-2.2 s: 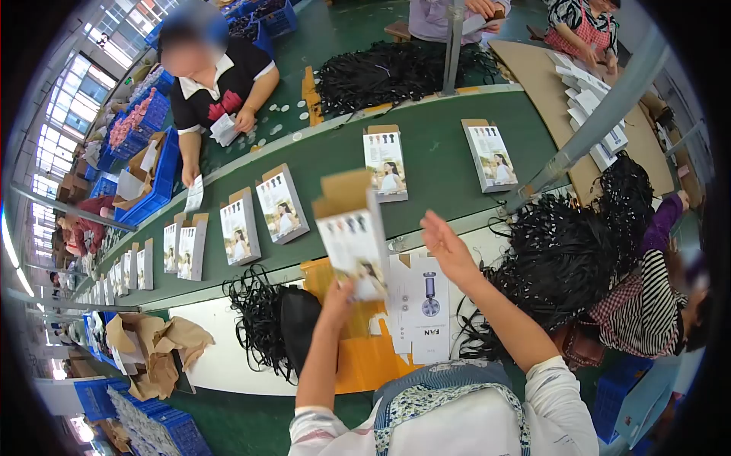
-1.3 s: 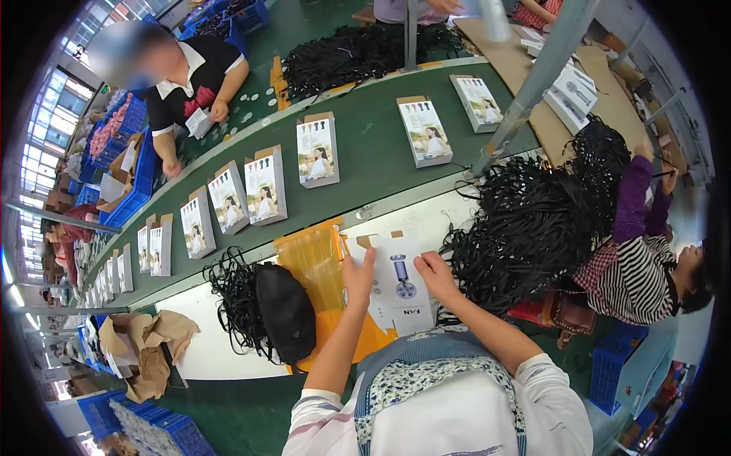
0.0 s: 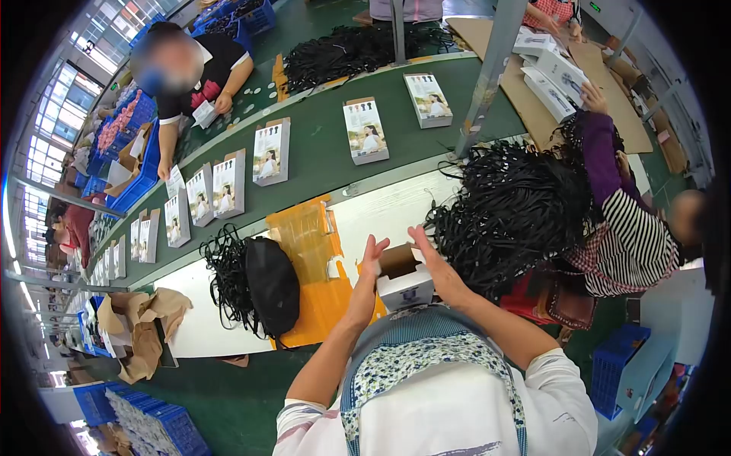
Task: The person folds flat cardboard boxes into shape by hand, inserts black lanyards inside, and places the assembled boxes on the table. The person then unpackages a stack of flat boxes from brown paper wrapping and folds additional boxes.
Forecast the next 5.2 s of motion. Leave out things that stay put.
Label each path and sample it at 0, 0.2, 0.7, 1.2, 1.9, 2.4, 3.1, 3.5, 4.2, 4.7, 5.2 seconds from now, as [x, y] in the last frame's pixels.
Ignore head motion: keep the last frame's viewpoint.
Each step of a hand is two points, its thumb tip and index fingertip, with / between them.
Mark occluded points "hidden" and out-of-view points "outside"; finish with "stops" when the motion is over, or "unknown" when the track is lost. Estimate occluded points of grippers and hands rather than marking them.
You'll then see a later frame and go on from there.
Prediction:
white printed fan box: [403, 279] [407, 283] [406, 281] [402, 266] [367, 243] [358, 229] [376, 248] stops
black lanyard: hidden hidden hidden hidden hidden [459, 223] [364, 264] [414, 227] [442, 263] [398, 251] [380, 274]
left hand: [377, 264]/[372, 237] [390, 272]/[387, 241] [392, 287]/[393, 259] [401, 296]/[375, 259] [349, 272]/[361, 243] [341, 252]/[338, 232] [343, 228]/[364, 209] [400, 238]/[400, 229] [439, 280]/[439, 239] [367, 246]/[368, 279] [334, 227]/[355, 236]
right hand: [422, 256]/[417, 228] [420, 254]/[401, 255] [411, 274]/[396, 247] [431, 227]/[403, 233] [492, 241]/[495, 236] [460, 218]/[462, 214] [363, 250]/[362, 243] [429, 218]/[427, 213] [458, 271]/[458, 268] [431, 225]/[422, 221] [383, 301]/[388, 265]

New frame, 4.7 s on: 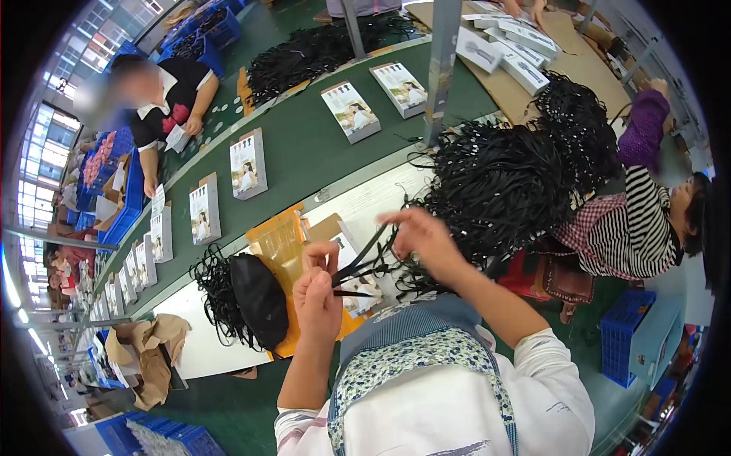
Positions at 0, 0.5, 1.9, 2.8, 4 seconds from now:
white printed fan box: [348, 268] [348, 268] [330, 270] [313, 239] [234, 245]
black lanyard: [360, 264] [348, 287] [318, 258] hidden hidden
left hand: [322, 266]/[331, 296] [294, 248]/[314, 255] [318, 261]/[308, 257] [312, 269]/[296, 247] [218, 261]/[224, 259]
right hand: [395, 231]/[387, 228] [357, 311]/[360, 274] [338, 274]/[334, 267] [275, 254]/[266, 241] [374, 260]/[372, 257]

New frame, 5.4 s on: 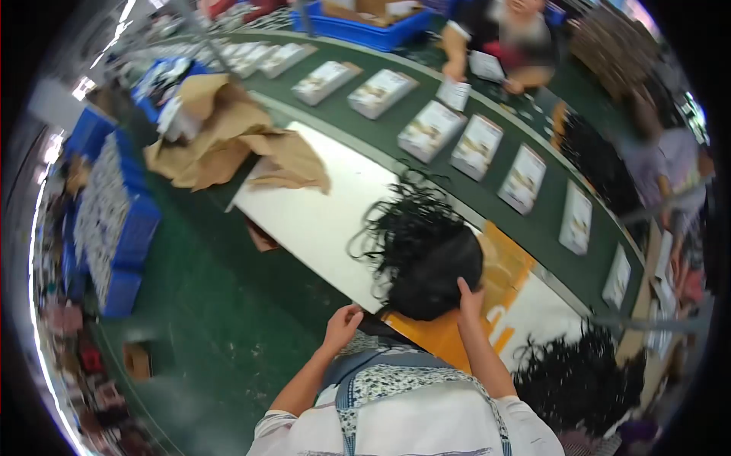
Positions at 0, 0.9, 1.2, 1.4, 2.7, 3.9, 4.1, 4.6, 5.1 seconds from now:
black waist bag: [437, 274] [372, 235] [304, 197] [321, 202] hidden hidden hidden hidden hidden
left hand: [362, 317]/[356, 309] [314, 248]/[316, 248] [272, 218]/[275, 220] [235, 172]/[239, 171] [156, 145]/[163, 147] [162, 138]/[174, 140] [160, 137]/[168, 140] [152, 137]/[164, 140] [182, 141]/[188, 146]
right hand: [459, 279]/[480, 273] [416, 255]/[413, 237] [340, 209]/[347, 203] [362, 205]/[379, 199] [198, 120]/[193, 124] [189, 118]/[193, 120] [189, 112]/[189, 115] [177, 102]/[179, 105] [189, 109]/[192, 115]

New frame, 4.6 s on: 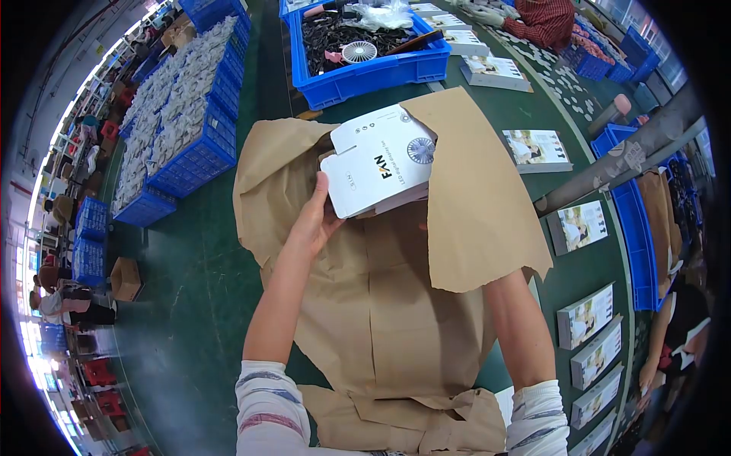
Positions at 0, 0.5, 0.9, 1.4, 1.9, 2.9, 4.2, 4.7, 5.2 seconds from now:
stack of flat fan boxes: [380, 162] [445, 206] [462, 294] outside outside outside stops
thick stack of flat fan boxes: hidden [403, 175] [403, 175] [403, 175] [403, 175] [403, 175] [390, 203] [396, 210] [400, 207]
left hand: [323, 172]/[343, 183] [400, 270]/[393, 255] [368, 276]/[401, 277] outside/[527, 417] outside [384, 325]/[380, 311] [392, 205]/[373, 192] [387, 156]/[371, 142] [383, 182]/[377, 168]
right hand: [460, 182]/[446, 175] [462, 211]/[446, 211] [480, 315]/[469, 302] outside outside outside [433, 214]/[422, 215] [439, 218]/[431, 213] [441, 216]/[430, 216]

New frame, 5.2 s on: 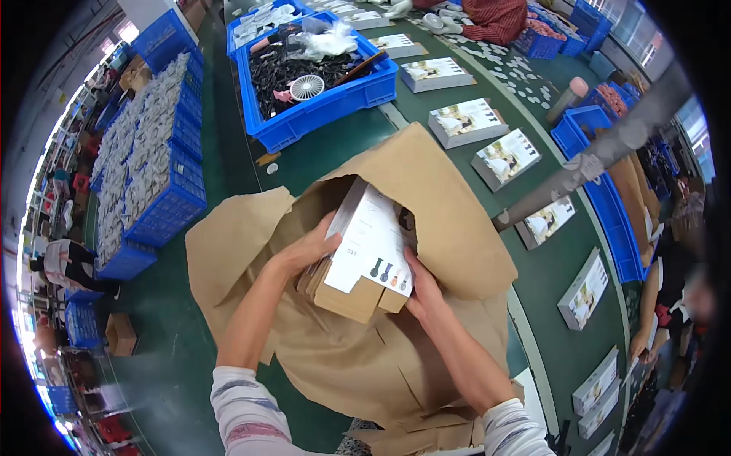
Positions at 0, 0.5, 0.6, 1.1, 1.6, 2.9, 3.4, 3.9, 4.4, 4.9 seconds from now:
thick stack of flat fan boxes: [365, 253] [435, 394] [449, 417] outside hidden outside outside outside outside outside
brown wrapping paper: [360, 308] [360, 308] [360, 308] [436, 328] [392, 440] outside stops
left hand: [346, 232]/[340, 211] [373, 342]/[359, 301] [388, 371]/[400, 345] [393, 324]/[384, 317] [380, 400]/[374, 393] outside outside outside outside outside
right hand: [407, 249]/[397, 248] [474, 376]/[451, 366] [490, 411]/[468, 402] outside outside outside outside outside outside outside

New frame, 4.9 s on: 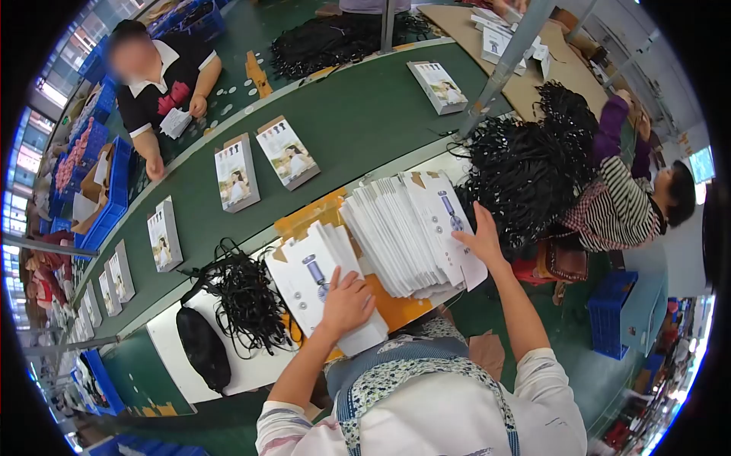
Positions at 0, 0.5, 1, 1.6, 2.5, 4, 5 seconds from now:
stack of flat fan boxes: [324, 287] [320, 302] stops
thick stack of flat fan boxes: [413, 234] [414, 243] [404, 259] [391, 269] [404, 269] stops
small bundle of black lanyards: [248, 301] [248, 301] [248, 301] [248, 297] [288, 235] hidden hidden
black lanyard: hidden hidden hidden hidden hidden [327, 200] [530, 164]
left hand: [372, 299]/[370, 290] [390, 257]/[350, 242] [390, 253]/[355, 237] [276, 319]/[230, 316] [184, 330]/[176, 314] [334, 201]/[331, 198] [519, 194]/[509, 188]
right hand: [462, 227]/[479, 200] [442, 232]/[450, 216] [422, 249]/[422, 238] [394, 251]/[408, 215] [245, 200]/[239, 208] [478, 247]/[479, 210] [625, 146]/[618, 128]

